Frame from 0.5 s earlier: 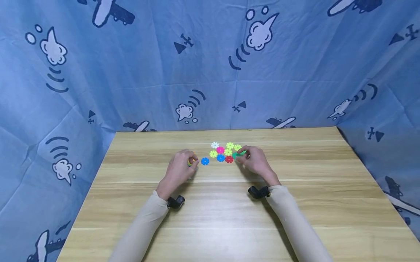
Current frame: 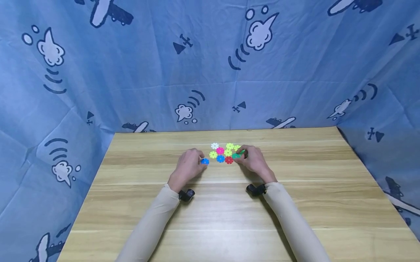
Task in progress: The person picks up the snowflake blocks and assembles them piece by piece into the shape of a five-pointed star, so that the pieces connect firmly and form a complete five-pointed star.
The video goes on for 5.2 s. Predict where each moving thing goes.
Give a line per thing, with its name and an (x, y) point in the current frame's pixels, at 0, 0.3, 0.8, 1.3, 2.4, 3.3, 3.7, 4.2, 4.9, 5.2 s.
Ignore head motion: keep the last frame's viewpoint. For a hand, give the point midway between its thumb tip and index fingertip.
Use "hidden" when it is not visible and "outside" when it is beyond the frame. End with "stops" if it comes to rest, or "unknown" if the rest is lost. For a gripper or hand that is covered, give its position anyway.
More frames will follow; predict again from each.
blue snowflake block: (205, 162) (205, 161) (205, 162) (206, 163) (218, 159) (219, 159) (220, 160) (219, 159) (210, 158) (209, 158)
green snowflake block: (236, 156) (238, 158) (240, 160) (241, 156) (226, 160) (226, 161) (226, 162) (224, 161) (218, 156) (217, 155)
left hand: (213, 162) (214, 162) (213, 164) (215, 164) (225, 163) (227, 164) (227, 164) (225, 162) (218, 161) (218, 160)
right hand: (243, 157) (244, 159) (248, 162) (249, 160) (235, 160) (235, 161) (234, 161) (232, 160) (252, 153) (251, 156)

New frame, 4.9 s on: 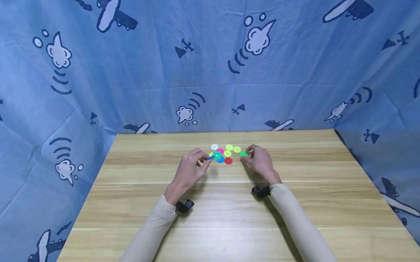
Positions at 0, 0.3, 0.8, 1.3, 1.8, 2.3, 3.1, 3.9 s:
blue snowflake block: (210, 158) (209, 157) (208, 157) (214, 158) (215, 160) (217, 161) (216, 163) (200, 173)
green snowflake block: (217, 156) (216, 155) (216, 155) (220, 158) (220, 159) (220, 163) (221, 165) (205, 174)
green snowflake block: (243, 154) (242, 156) (237, 165) (226, 157) (223, 161) (223, 165) (222, 167) (205, 170)
left hand: (217, 160) (217, 159) (217, 159) (221, 160) (223, 162) (224, 163) (223, 164) (208, 171)
right hand: (251, 154) (250, 156) (247, 162) (235, 157) (231, 159) (230, 161) (229, 164) (251, 151)

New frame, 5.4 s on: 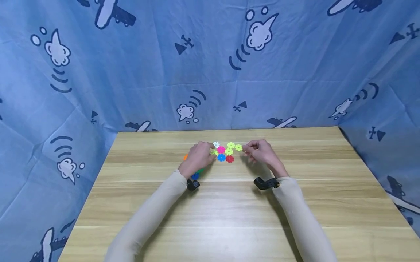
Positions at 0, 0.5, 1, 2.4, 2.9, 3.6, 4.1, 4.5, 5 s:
neon yellow snowflake block: (215, 153) (215, 156) (213, 159) (218, 157) (218, 159) (219, 162) (214, 159) stops
neon yellow snowflake block: (238, 147) (238, 148) (239, 148) (226, 158) (225, 160) (224, 164) (221, 158) stops
left hand: (223, 152) (224, 157) (222, 161) (227, 160) (227, 160) (227, 162) (223, 162) stops
right hand: (251, 149) (249, 147) (247, 148) (237, 158) (236, 161) (234, 165) (242, 150) (236, 152) (243, 157)

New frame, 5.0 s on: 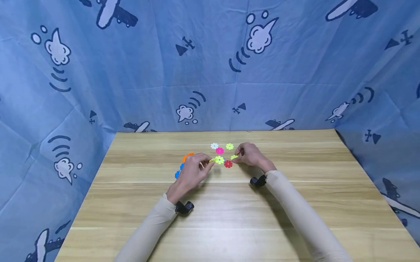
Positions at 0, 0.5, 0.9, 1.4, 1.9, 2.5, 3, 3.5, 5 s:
neon yellow snowflake block: (234, 156) (242, 157) (234, 151) (223, 163) (222, 165) (223, 167) (217, 162) (214, 162) (213, 166)
right hand: (242, 158) (248, 159) (241, 155) (232, 161) (232, 164) (231, 165) (238, 160) (237, 163) (235, 163)

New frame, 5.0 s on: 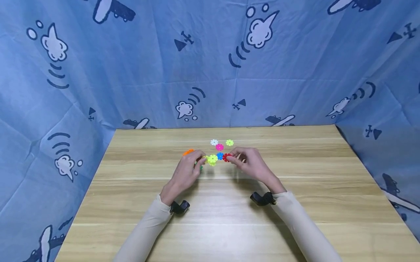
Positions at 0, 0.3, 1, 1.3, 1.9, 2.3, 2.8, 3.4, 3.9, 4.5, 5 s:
blue snowflake block: hidden hidden hidden hidden hidden hidden (194, 173) (194, 173) (210, 163) (220, 156) (229, 150)
green snowflake block: (201, 170) (201, 170) (201, 170) (201, 170) (201, 170) (201, 170) (201, 170) (196, 168) (214, 162) (231, 156) (230, 158)
neon yellow snowflake block: (206, 158) (208, 159) (208, 162) (206, 164) (206, 163) (204, 161) (192, 158) (188, 158) (192, 159) (195, 159) (200, 161)
neon yellow snowflake block: (213, 159) (213, 160) (215, 161) (214, 163) (214, 162) (211, 159) (200, 155) (196, 155) (200, 157) (202, 157) (207, 159)
neon yellow snowflake block: (213, 163) (213, 164) (215, 164) (214, 166) (214, 165) (212, 162) (201, 158) (197, 158) (200, 159) hidden hidden
red snowflake block: (226, 157) (224, 159) (223, 161) (222, 164) (221, 163) (219, 160) (207, 154) (203, 154) (207, 155) (210, 156) (215, 159)
left hand: (213, 160) (214, 161) (224, 163) (223, 166) (224, 164) (221, 162) (209, 157) (205, 157) (208, 159) (212, 159) (217, 162)
right hand: (235, 160) (233, 161) (232, 163) (230, 166) (228, 164) (227, 162) (219, 163) (208, 169) (224, 158) (233, 154) (235, 150)

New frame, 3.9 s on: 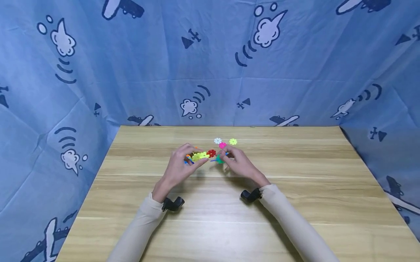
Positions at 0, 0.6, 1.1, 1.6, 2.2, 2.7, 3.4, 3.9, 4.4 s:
blue snowflake block: (214, 161) (224, 154) (234, 149) (233, 146) (231, 146) (230, 146) (226, 151) (224, 154) (220, 151)
green snowflake block: (219, 160) (236, 154) (235, 156) (232, 152) (230, 151) (227, 152) (223, 157) (221, 159) (218, 158)
green snowflake block: (222, 157) hidden hidden (233, 150) (232, 151) (230, 151) (226, 156) (224, 158) (221, 156)
neon yellow snowflake block: (196, 157) (199, 157) (204, 159) (205, 160) (207, 160) (208, 166) (202, 167) (202, 169) (198, 166)
neon yellow snowflake block: (204, 155) (207, 155) (211, 157) (212, 160) (214, 159) (214, 163) hidden hidden hidden
neon yellow snowflake block: (205, 157) hidden hidden hidden hidden (218, 169) (212, 170) (212, 171) (209, 170)
red snowflake block: (211, 154) (215, 154) (219, 158) (220, 160) (222, 159) (221, 159) (218, 163) stops
left hand: (213, 157) (217, 158) (221, 160) (223, 162) (224, 161) (227, 161) (224, 162) (222, 162) (220, 161)
right hand: (228, 157) (237, 153) (240, 149) (238, 143) (236, 146) (233, 151) (228, 157) (226, 159) (232, 150)

